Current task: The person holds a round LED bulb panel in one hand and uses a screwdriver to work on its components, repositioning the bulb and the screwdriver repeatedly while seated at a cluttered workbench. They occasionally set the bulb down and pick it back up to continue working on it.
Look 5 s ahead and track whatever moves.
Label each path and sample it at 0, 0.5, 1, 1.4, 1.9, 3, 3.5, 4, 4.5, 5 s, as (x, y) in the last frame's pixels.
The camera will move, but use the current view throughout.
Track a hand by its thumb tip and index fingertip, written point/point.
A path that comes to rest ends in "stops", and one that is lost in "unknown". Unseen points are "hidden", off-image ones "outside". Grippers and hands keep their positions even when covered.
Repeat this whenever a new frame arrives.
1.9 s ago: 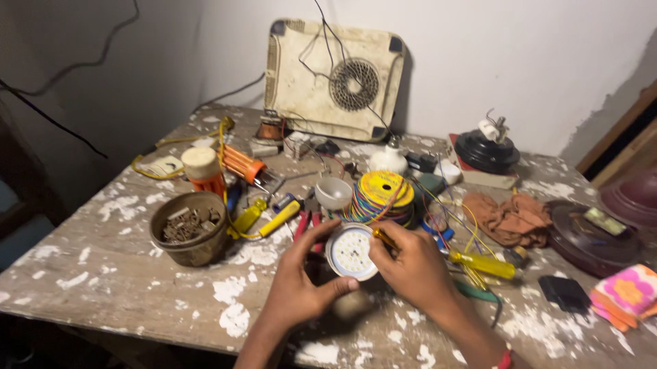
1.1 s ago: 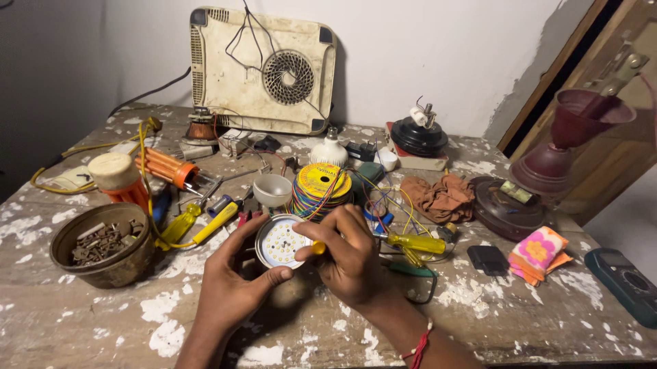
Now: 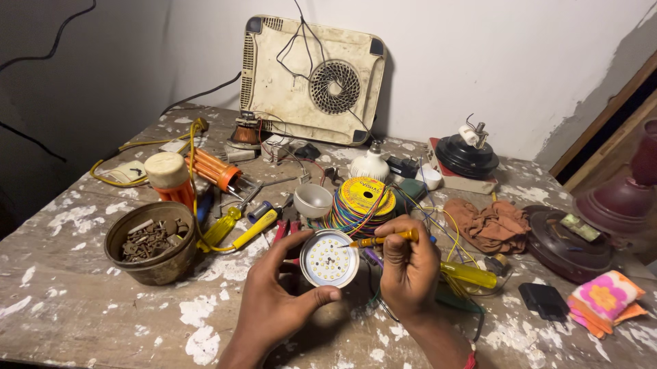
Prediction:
small amber tester screwdriver: (382, 240) (378, 241) (370, 237) (356, 222) (356, 217) (350, 212) (354, 208) (348, 210) (346, 206) (351, 212)
right hand: (391, 236)/(385, 234) (382, 238)/(380, 235) (366, 237)/(367, 231) (344, 231)/(362, 209) (349, 222)/(362, 210) (345, 223)/(360, 195) (352, 213)/(357, 183) (339, 213)/(347, 181) (344, 211)/(354, 176) (346, 214)/(367, 191)

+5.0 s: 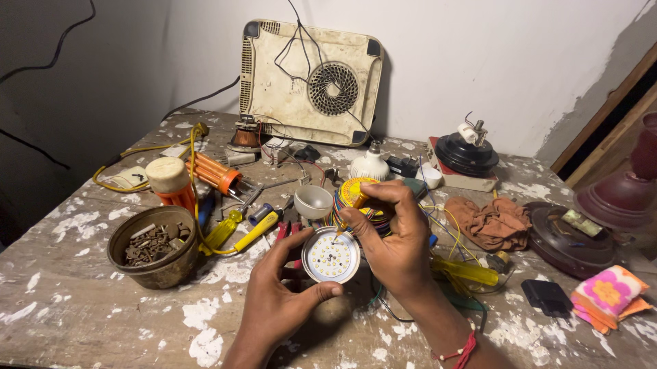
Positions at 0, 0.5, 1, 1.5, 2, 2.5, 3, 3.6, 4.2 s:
right hand: (347, 214)/(367, 191) (350, 215)/(358, 193) (357, 212)/(370, 193) (358, 213)/(374, 191) (360, 210)/(370, 189) (352, 219)/(365, 200) stops

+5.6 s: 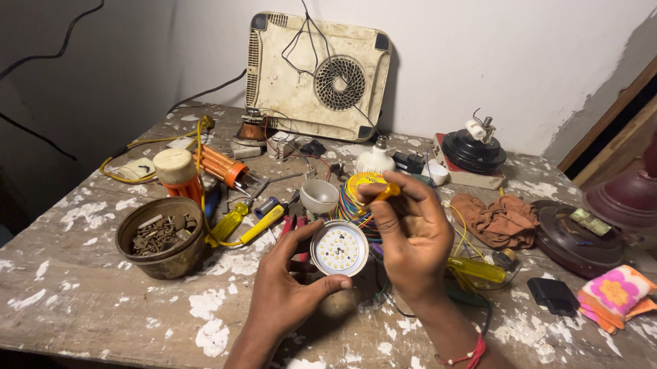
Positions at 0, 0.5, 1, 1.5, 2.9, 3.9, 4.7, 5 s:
small amber tester screwdriver: (379, 199) (370, 222) (364, 227) (368, 226) (378, 214) (367, 212) (361, 207) (366, 207)
right hand: (376, 205)/(385, 177) (345, 238)/(352, 227) (343, 241)/(349, 233) (348, 238)/(352, 227) (382, 207)/(374, 213) (360, 213)/(369, 192) (350, 213)/(367, 193) (358, 208)/(357, 198)

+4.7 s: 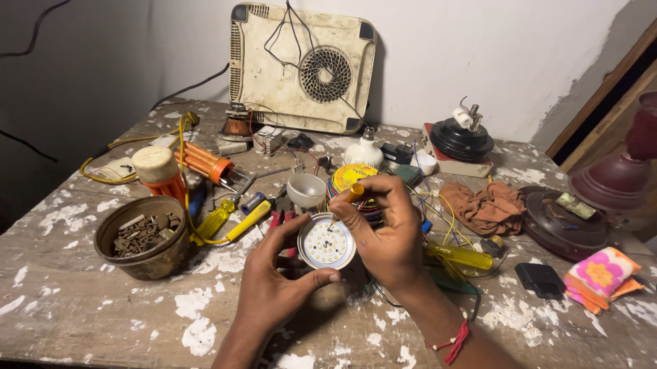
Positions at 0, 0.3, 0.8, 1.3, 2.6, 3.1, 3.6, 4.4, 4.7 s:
round white LED bulb with exposed panel: (326, 242) (327, 241) (327, 242) (327, 243) (317, 236) (286, 222) (282, 218) (297, 218) (299, 218)
small amber tester screwdriver: (348, 200) (353, 199) (349, 196) (386, 186) (378, 231) (360, 242) (338, 219) (335, 202) (335, 199)
left hand: (339, 279)/(305, 217) (339, 278)/(306, 217) (341, 280)/(307, 216) (341, 279)/(308, 216) (331, 268)/(296, 215) (296, 243)/(267, 212) (291, 237)/(263, 210) (264, 228)/(272, 211) (265, 224)/(277, 215)
right hand: (337, 206)/(353, 186) (345, 201)/(344, 191) (336, 205)/(349, 193) (363, 191)/(362, 189) (374, 257)/(370, 251) (358, 266)/(355, 250) (317, 228)/(312, 215) (325, 207)/(311, 204) (328, 205)/(318, 212)

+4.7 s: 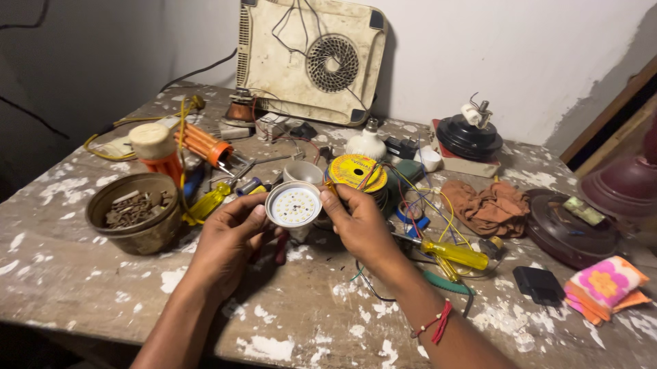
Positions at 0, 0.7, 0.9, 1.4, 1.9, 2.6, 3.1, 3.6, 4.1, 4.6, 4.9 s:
round white LED bulb with exposed panel: (294, 205) (290, 212) (298, 216) (312, 216) (300, 210) (297, 220) (305, 223) (308, 224) (308, 223) (305, 221) (301, 220)
small amber tester screwdriver: (331, 189) (328, 190) (333, 189) (347, 194) (331, 197) (324, 195) (352, 209) (346, 213) (345, 213) (342, 211) (337, 206)
left hand: (259, 208)/(271, 201) (258, 210)/(271, 188) (272, 221)/(285, 189) (290, 225)/(292, 192) (279, 216)/(283, 184) (281, 235)/(289, 192) (292, 240)/(290, 196) (296, 243)/(293, 197) (296, 241)/(293, 196) (293, 232)/(293, 193) (273, 206)/(288, 194)
right hand: (323, 194)/(313, 201) (319, 194)/(310, 199) (325, 194)/(314, 194) (337, 196)/(327, 199) (321, 200)/(323, 198) (321, 204)/(319, 195) (360, 203)/(348, 209) (347, 205)/(340, 211) (344, 206)/(341, 211) (340, 208)/(337, 212) (333, 201)/(329, 210)

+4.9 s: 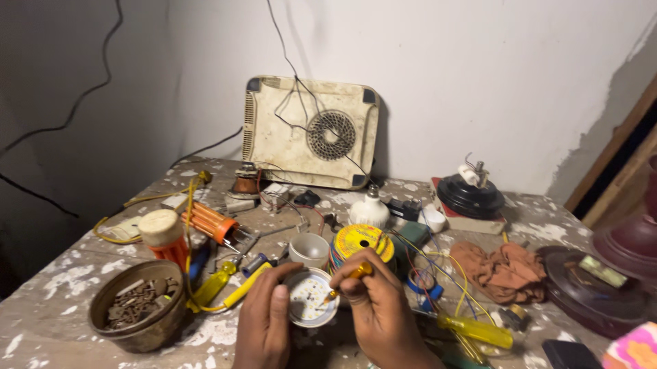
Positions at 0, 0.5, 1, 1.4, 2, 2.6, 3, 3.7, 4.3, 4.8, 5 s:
round white LED bulb with exposed panel: (310, 297) (307, 300) (308, 302) (316, 309) (323, 308) (322, 295) stops
small amber tester screwdriver: (347, 284) (340, 286) (337, 283) (335, 290) (347, 281) (358, 270) (359, 270) (355, 268) (356, 266) (356, 265) (345, 270)
left hand: (281, 285)/(295, 270) (278, 279)/(293, 270) (281, 281)/(296, 271) (290, 287)/(302, 275) (298, 290)/(309, 277) (304, 311)/(302, 274) (310, 318)/(299, 279) (307, 316)/(297, 279) (313, 312)/(300, 277) stops
right hand: (342, 280)/(339, 287) (328, 284)/(329, 291) (320, 296)/(336, 281) (329, 296)/(330, 270) (341, 289)/(360, 253) (358, 274)/(383, 243) (358, 276)/(381, 242) (357, 271)/(374, 238) (355, 269)/(375, 240) (359, 268)/(365, 241) (346, 262)/(349, 243)

